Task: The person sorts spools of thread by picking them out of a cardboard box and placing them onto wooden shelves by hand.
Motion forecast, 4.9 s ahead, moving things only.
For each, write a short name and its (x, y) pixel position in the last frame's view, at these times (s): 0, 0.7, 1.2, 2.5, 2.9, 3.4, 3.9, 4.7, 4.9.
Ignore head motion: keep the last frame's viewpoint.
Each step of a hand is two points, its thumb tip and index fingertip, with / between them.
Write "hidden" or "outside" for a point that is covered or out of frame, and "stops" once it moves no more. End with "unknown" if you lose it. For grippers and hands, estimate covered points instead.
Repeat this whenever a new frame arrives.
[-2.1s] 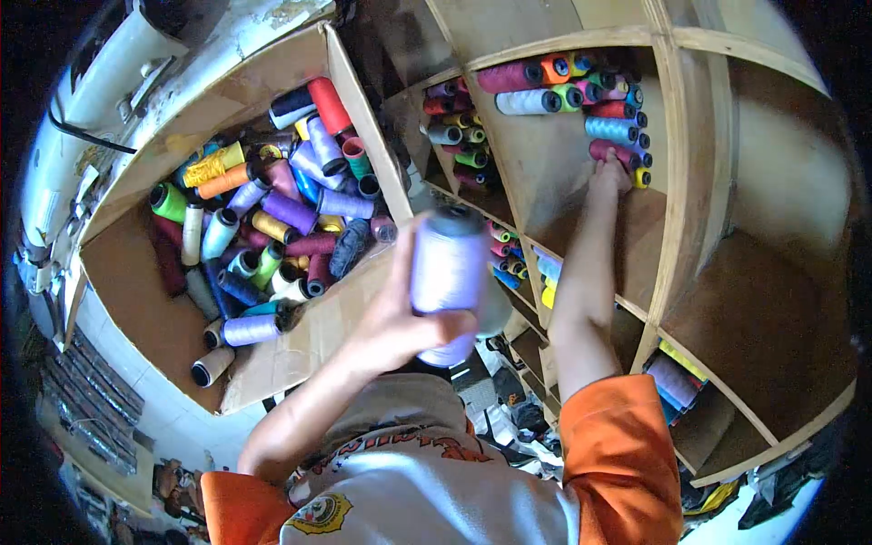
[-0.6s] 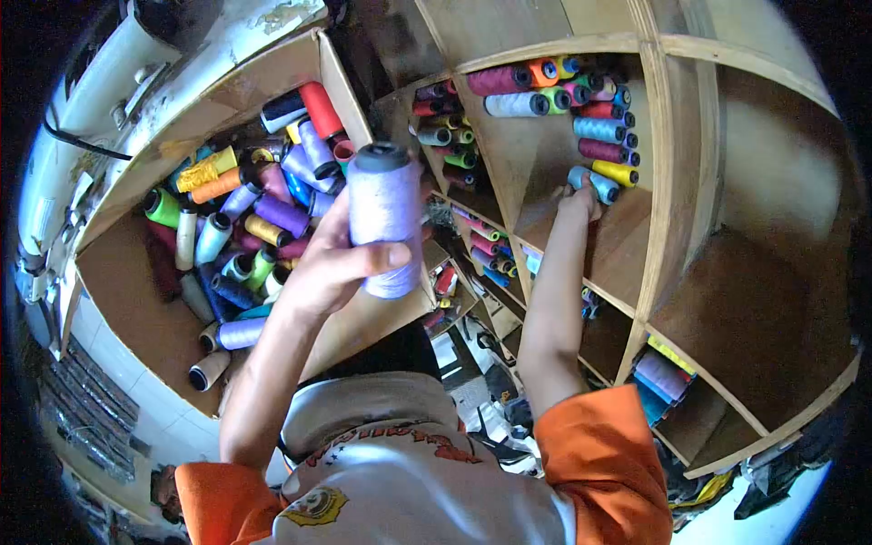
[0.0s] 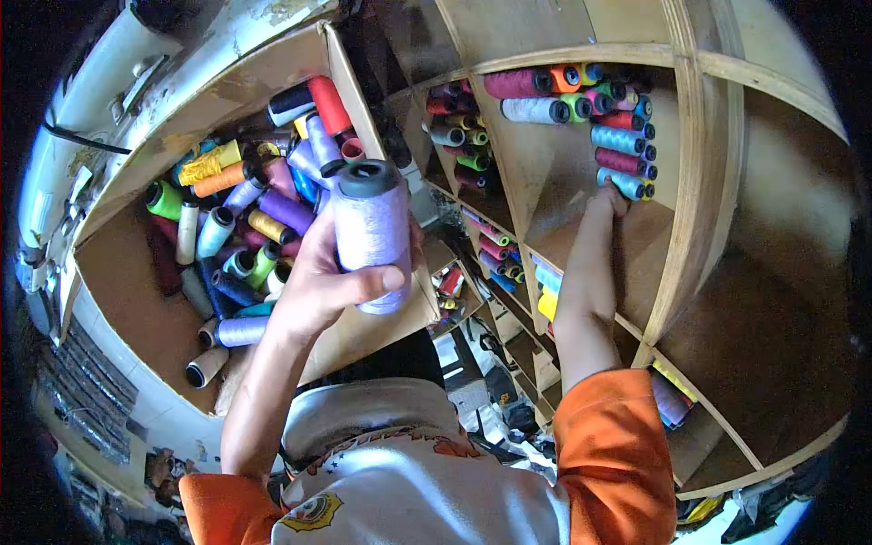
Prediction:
thick lavender thread spool: (372, 236) (578, 192) (601, 119) (607, 124) stops
yellow thread spool: (210, 162) (210, 162) (210, 162) (272, 345) (332, 349) (367, 325) (388, 329) (298, 354) (275, 360)
orange thread spool: (219, 180) (219, 180) (219, 180) (329, 361) (384, 335) (419, 312) (438, 312) (302, 379) (323, 371)
bright green thread spool: (165, 200) (165, 200) (165, 200) (165, 200) (165, 200) hidden hidden (373, 318) (374, 312)
cream thread spool: (187, 233) (187, 233) (187, 233) (187, 233) (191, 215) (180, 196) (213, 224) (308, 294) (313, 291)
left hand: (401, 280)/(398, 197) (492, 272)/(499, 153) (245, 257)/(203, 210) (357, 396)/(289, 285) (197, 232)/(173, 222) (177, 223)/(155, 204) (181, 207)/(164, 195) (291, 362)/(302, 290) (308, 359)/(316, 286)
right hand: (615, 171)/(620, 179) (613, 200)/(612, 189) (605, 114)/(625, 104) (362, 393)/(366, 280) (372, 396)/(346, 318) (400, 373)/(380, 303) (420, 375)/(399, 300) (305, 426)/(324, 368) (327, 418)/(339, 364)

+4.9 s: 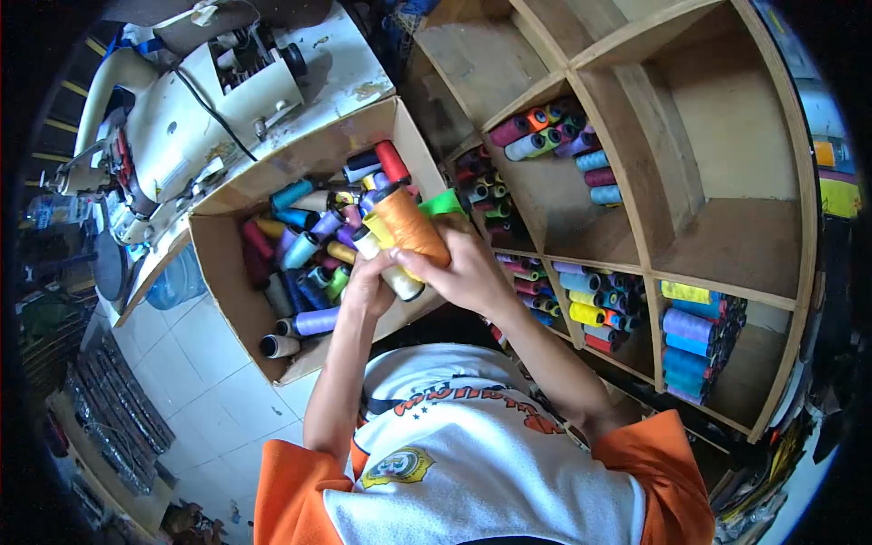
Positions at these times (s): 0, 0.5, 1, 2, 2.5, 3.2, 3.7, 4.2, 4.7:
yellow thread spool: (380, 230) (361, 249) (384, 276) (443, 247) (393, 246) (452, 218) (550, 189) (600, 197) (602, 198)
orange thread spool: (410, 229) (586, 178) (584, 161) stops
bright green thread spool: (439, 206) (394, 220) (414, 252) (550, 198) (588, 176) stops
cream thread spool: (388, 264) (353, 280) (383, 315) (421, 262) (378, 265) (430, 233) (410, 235) (365, 237) (389, 239)
left hand: (395, 252)/(400, 225) (361, 258)/(368, 232) (383, 291)/(382, 265) (445, 259)/(448, 216) (394, 254)/(394, 219) (459, 227)/(453, 208) (427, 220)/(416, 195) (379, 221)/(368, 199) (410, 226)/(397, 202)
right hand: (409, 256)/(419, 231) (574, 179)/(582, 179) (573, 166)/(585, 170) (580, 202)/(579, 193) (593, 164)/(605, 171) (501, 219)/(495, 205) (566, 209)/(571, 202) (608, 197)/(618, 196) (612, 191)/(622, 191)

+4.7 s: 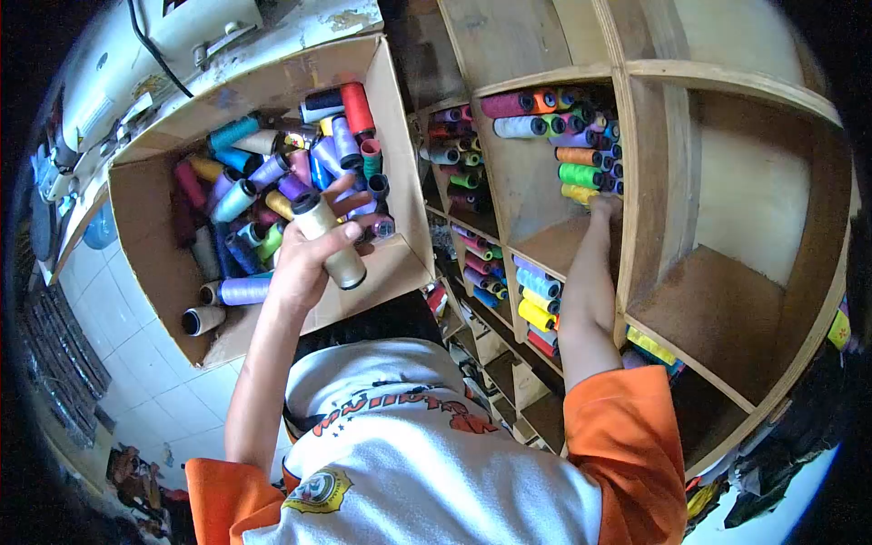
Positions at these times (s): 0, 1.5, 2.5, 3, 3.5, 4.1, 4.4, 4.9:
cream thread spool: (328, 241) (477, 254) (586, 212) (577, 210) (584, 215) stops
pale blue thread spool: (248, 234) (248, 234) (248, 234) hidden hidden (149, 291) (191, 369) (218, 411)
navy thread spool: (243, 255) (243, 255) hidden hidden hidden (178, 306) (197, 391) (223, 439)
lavender thread spool: (245, 290) (245, 290) (245, 290) (245, 290) (245, 290) (239, 242) (239, 244) (243, 237)
left hand: (358, 228)/(348, 179) (467, 272)/(476, 217) (278, 250)/(266, 217) (252, 236)/(246, 213) (257, 235)/(253, 227) (141, 281)/(129, 282) (154, 375)/(163, 357) (194, 432)/(195, 381)
right hand: (595, 192)/(606, 195) (489, 267)/(497, 233) (603, 210)/(608, 215) (584, 194)/(598, 190) (496, 191)/(511, 172) (270, 292)/(249, 252) (269, 297)/(234, 255) (269, 286)/(241, 265)

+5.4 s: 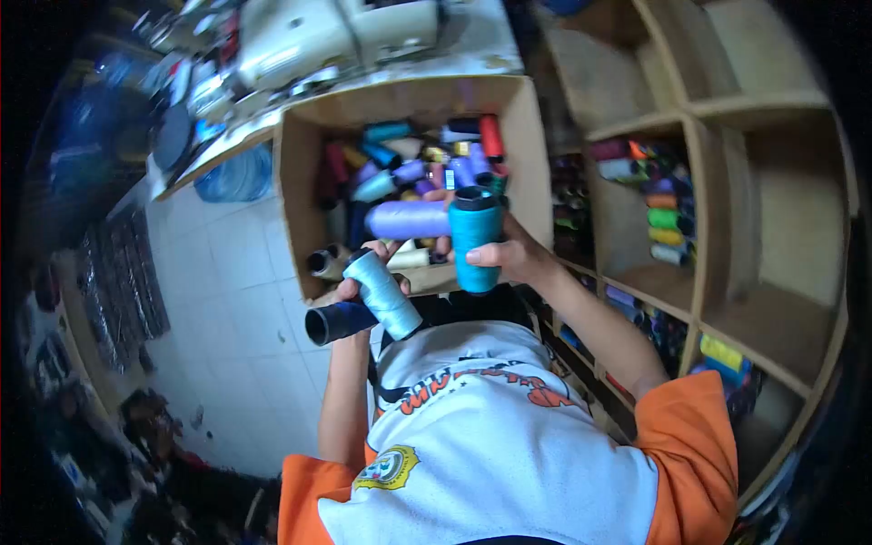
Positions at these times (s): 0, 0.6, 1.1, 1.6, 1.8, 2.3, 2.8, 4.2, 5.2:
pale blue thread spool: (383, 294) (503, 239) (478, 224) (498, 225) (498, 228) (529, 216) (606, 232) (563, 239) (626, 189)
navy thread spool: (341, 320) (446, 253) (421, 252) (439, 253) (441, 258) (474, 243) (573, 243) (540, 251) (511, 245)
teal thread spool: (476, 241) (663, 254) (662, 205) (672, 182) (667, 183) (667, 188) (667, 188) (667, 188) hidden
lavender thread spool: (409, 219) (505, 215) (473, 202) (488, 203) (488, 207) (517, 199) (588, 217) (658, 198) (658, 198)
left hand: (343, 286)/(378, 250) (426, 221)/(461, 197) (402, 221)/(425, 196) (420, 222)/(438, 201) (422, 229)/(439, 207) (454, 221)/(469, 198) (553, 231)/(563, 215) (517, 223)/(519, 197) (456, 211)/(498, 220)
right hand: (476, 258)/(442, 206) (634, 246)/(625, 247) (664, 208)/(650, 209) (659, 186)/(643, 185) (654, 187)/(636, 187) (640, 205)/(632, 203) (584, 244)/(574, 213) (564, 268)/(555, 240) (628, 187)/(642, 178)

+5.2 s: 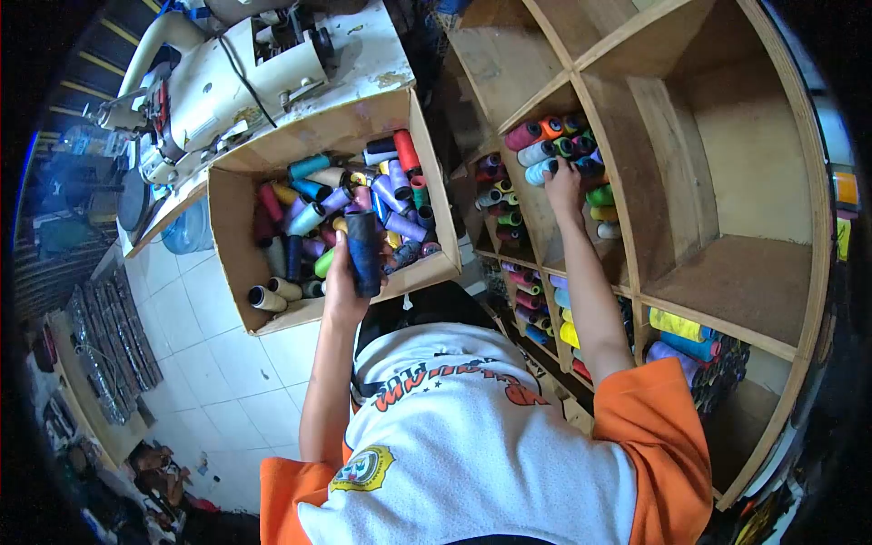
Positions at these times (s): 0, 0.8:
left hand: (335, 232)/(380, 232) (317, 228)/(371, 222)
right hand: (546, 170)/(560, 157) (413, 254)/(410, 259)

